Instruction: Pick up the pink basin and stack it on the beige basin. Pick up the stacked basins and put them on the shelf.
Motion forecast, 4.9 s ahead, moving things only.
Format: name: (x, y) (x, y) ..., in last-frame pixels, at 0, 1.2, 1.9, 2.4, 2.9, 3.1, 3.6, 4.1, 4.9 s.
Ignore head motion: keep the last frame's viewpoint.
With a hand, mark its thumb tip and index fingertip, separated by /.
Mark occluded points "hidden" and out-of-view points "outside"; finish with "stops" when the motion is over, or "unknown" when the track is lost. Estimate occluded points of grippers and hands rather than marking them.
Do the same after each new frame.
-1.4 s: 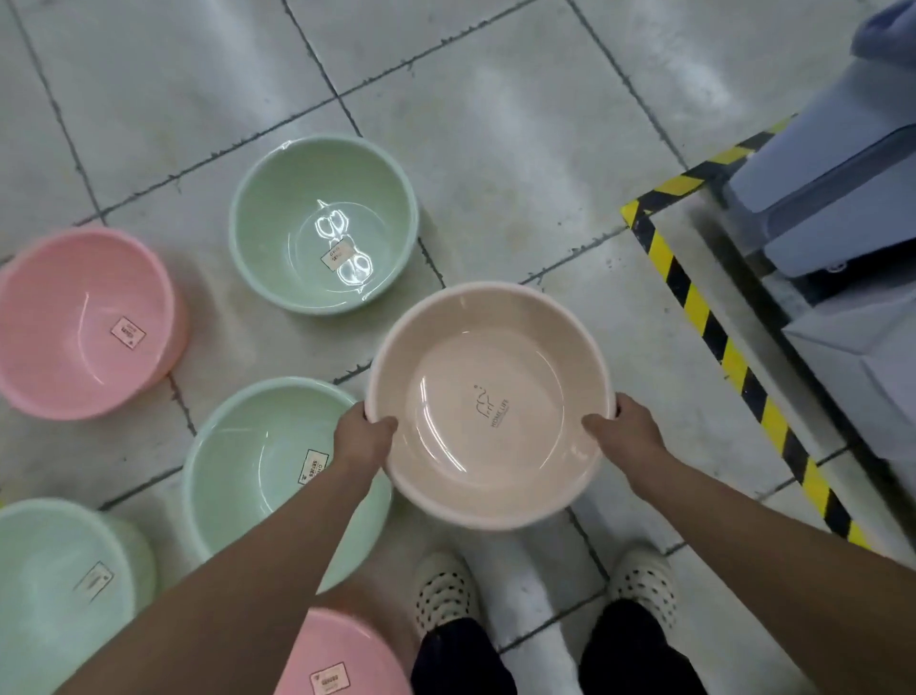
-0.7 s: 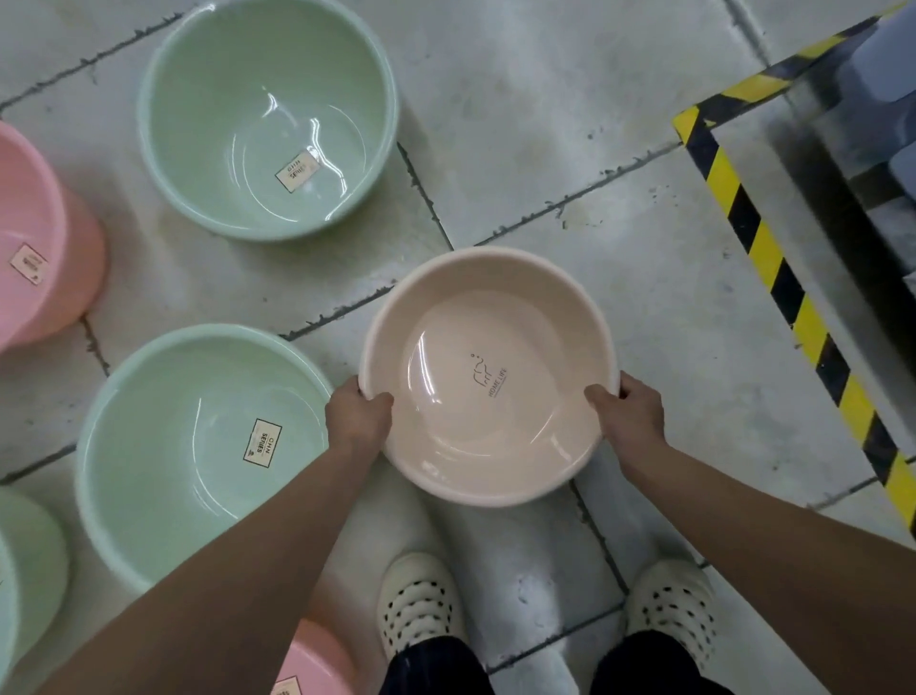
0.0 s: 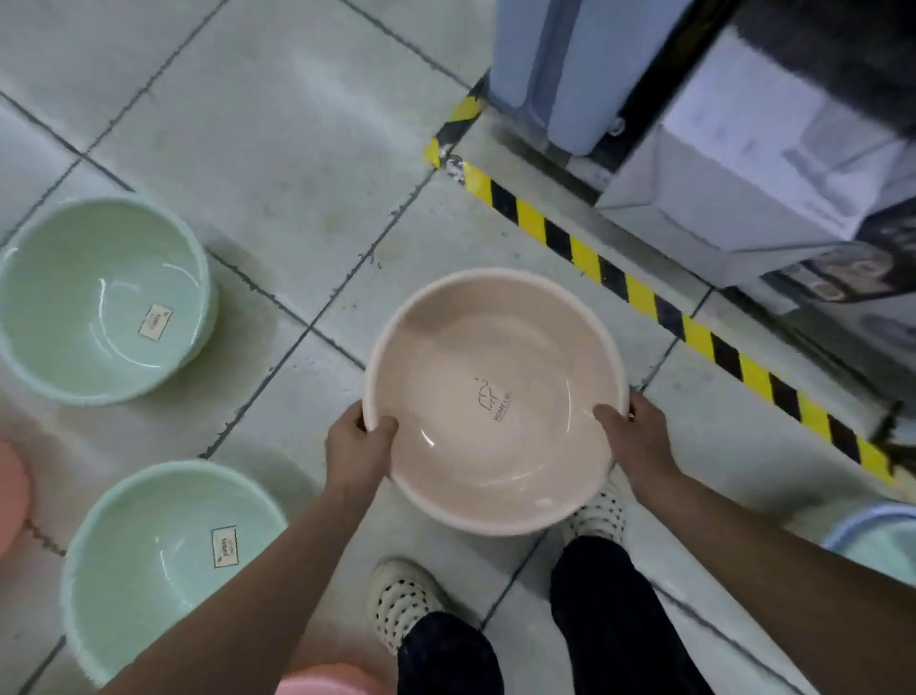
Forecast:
beige basin: (497, 401) (665, 452) (674, 452) (674, 452) (674, 452) (674, 452) hidden hidden hidden
pink basin: (329, 682) (329, 682) (329, 682) (329, 682) (329, 682) (329, 682) (362, 688) (386, 630) (200, 684)
left hand: (390, 421)/(393, 413) (625, 439)/(615, 440) (686, 400)/(661, 389) (43, 479)/(89, 455) outside outside outside outside outside
right hand: (596, 409)/(596, 390) (757, 515)/(757, 499) (842, 504)/(840, 478) (559, 501)/(561, 420) outside outside outside outside/(323, 663) outside

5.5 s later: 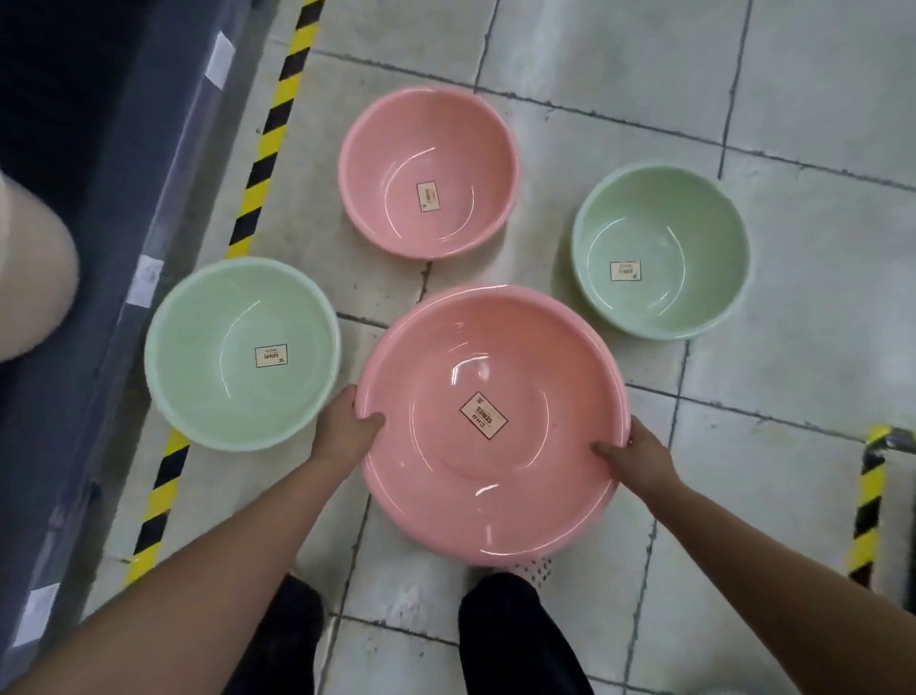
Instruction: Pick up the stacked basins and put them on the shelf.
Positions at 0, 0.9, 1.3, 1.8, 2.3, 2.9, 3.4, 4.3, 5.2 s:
pink basin: (492, 424) (486, 428) (380, 362) (258, 352) (293, 371) (276, 310) (364, 176) (426, 196) (572, 143)
left hand: (379, 418)/(376, 401) (388, 405)/(382, 396) (232, 353)/(230, 352) (118, 373)/(116, 376) (172, 385)/(169, 368) (97, 289)/(97, 269) (209, 74)/(209, 50) (339, 146)/(339, 141) (516, 22)/(518, 4)
right hand: (595, 445)/(607, 421) (559, 444)/(575, 430) (455, 343)/(472, 336) (310, 333)/(322, 315) (339, 363)/(352, 345) (338, 280)/(363, 262) (461, 147)/(482, 132) (491, 204)/(509, 203) (659, 192)/(689, 190)

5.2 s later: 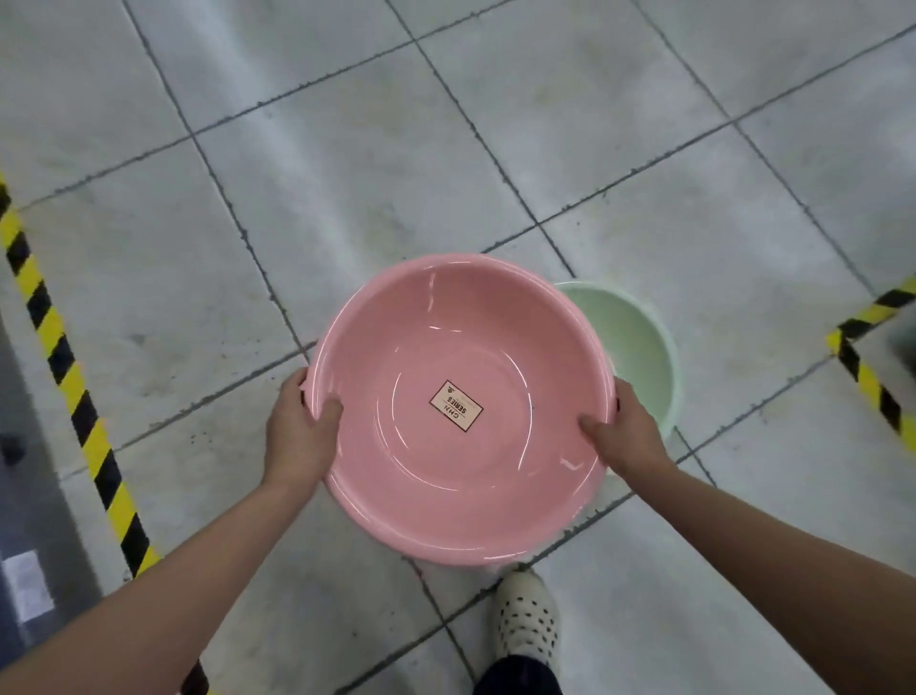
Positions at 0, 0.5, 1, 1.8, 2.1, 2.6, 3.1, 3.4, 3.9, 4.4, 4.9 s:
pink basin: (461, 408) (595, 377) (578, 397) (706, 468) (753, 511) (767, 528) (759, 516) stops
left hand: (333, 396)/(317, 368) (510, 317)/(502, 309) (518, 343)/(512, 333) (678, 387)/(674, 377) (737, 436)/(732, 424) (773, 451)/(752, 422) outside outside outside outside outside
right hand: (585, 417)/(600, 382) (717, 412)/(735, 389) (660, 443)/(679, 428) (798, 560)/(832, 554) (828, 609)/(860, 609) (886, 644)/(885, 658) outside unknown

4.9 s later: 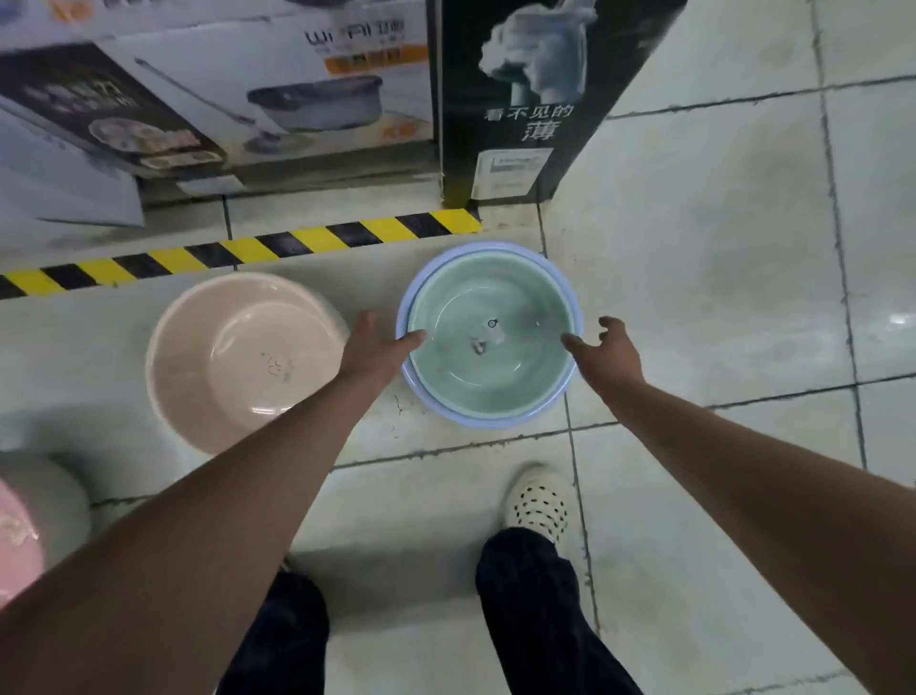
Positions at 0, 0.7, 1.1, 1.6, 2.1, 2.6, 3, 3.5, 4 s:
nested green and blue basins: (490, 334) (490, 334) (421, 280) (232, 329) (242, 378) (267, 370) (266, 373) (229, 384) outside
left hand: (423, 329)/(379, 315) (421, 345)/(411, 331) (309, 307)/(306, 285) (93, 384)/(100, 368) (122, 429)/(120, 414) (167, 414)/(154, 392) (163, 414)/(159, 386) (114, 442)/(98, 414) outside
right hand: (564, 335)/(601, 319) (554, 360)/(571, 326) (499, 303)/(519, 251) (290, 340)/(299, 290) (296, 389)/(298, 358) (309, 378)/(325, 349) (304, 381)/(315, 341) (265, 374)/(248, 326) outside

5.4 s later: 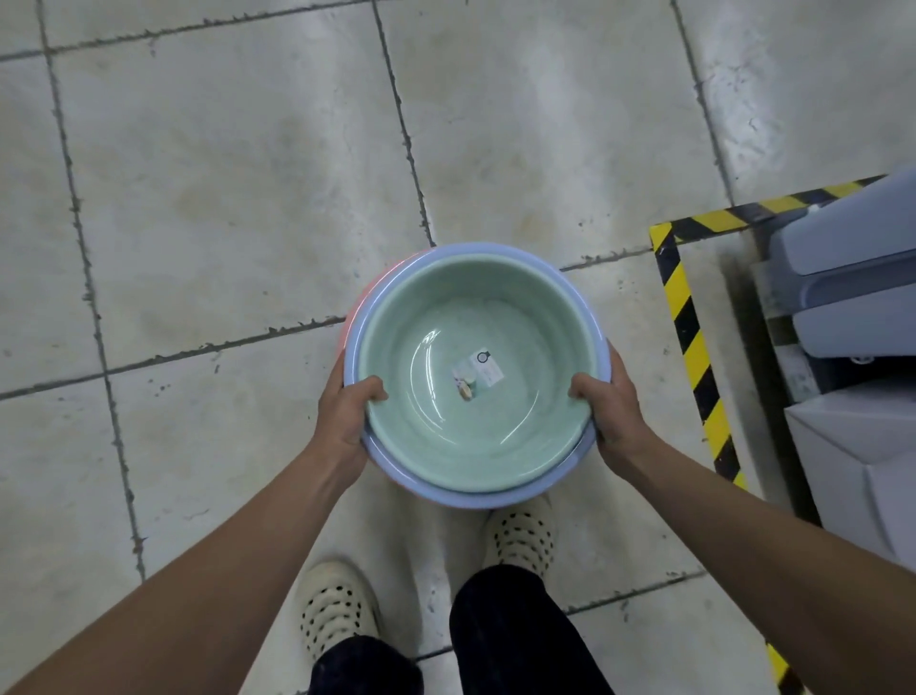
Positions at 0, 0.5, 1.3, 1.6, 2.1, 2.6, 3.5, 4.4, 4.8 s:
pink basin: (358, 304) (358, 304) (369, 467) (393, 488) (415, 501) (468, 509) hidden hidden hidden
nested green and blue basins: (477, 375) (462, 377) (463, 377) (465, 377) (461, 366) (497, 2) hidden hidden hidden
left hand: (384, 399)/(382, 349) (375, 393)/(363, 348) (384, 368)/(360, 325) (383, 373)/(369, 336) (366, 358)/(359, 314) outside unknown
right hand: (569, 387)/(575, 337) (552, 391)/(569, 343) (543, 375)/(549, 343) (542, 380)/(546, 345) (553, 380)/(558, 341) outside unknown

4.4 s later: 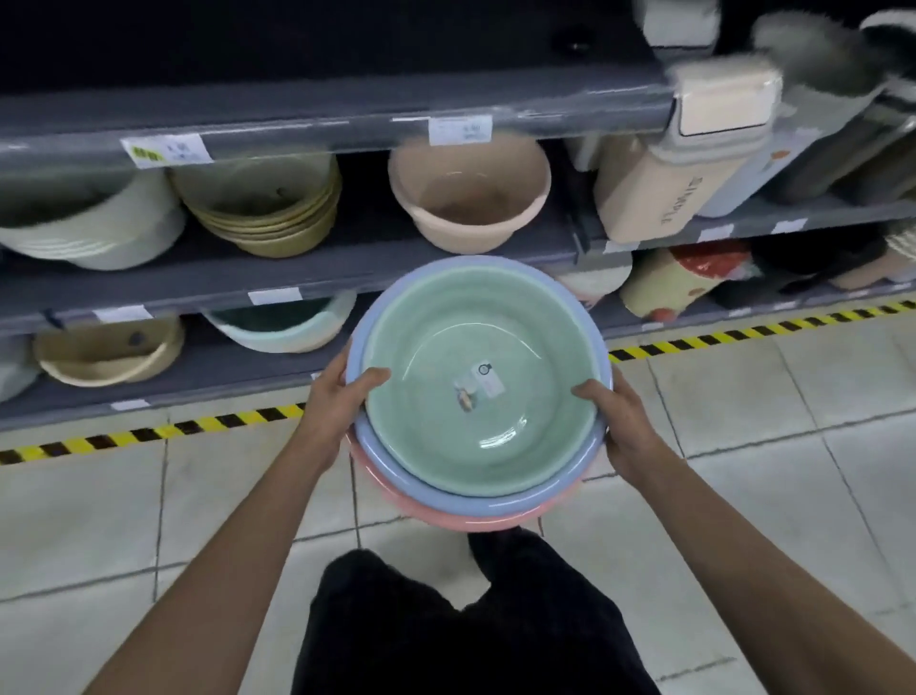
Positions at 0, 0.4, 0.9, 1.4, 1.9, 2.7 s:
pink basin: (465, 523) (480, 449) (439, 431) (454, 417) (458, 396) (455, 342)
nested green and blue basins: (478, 384) (477, 330) (471, 349) (470, 354) (463, 340) (451, 294)
left hand: (391, 372)/(385, 341) (402, 333)/(391, 309) (415, 343)/(407, 318) (427, 353)/(418, 340) (423, 340)/(419, 330) (415, 286)/(412, 288)
right hand: (570, 392)/(571, 357) (555, 329)/(551, 301) (534, 355)/(531, 334) (516, 353)/(512, 337) (501, 337)/(499, 327) (481, 279)/(482, 279)

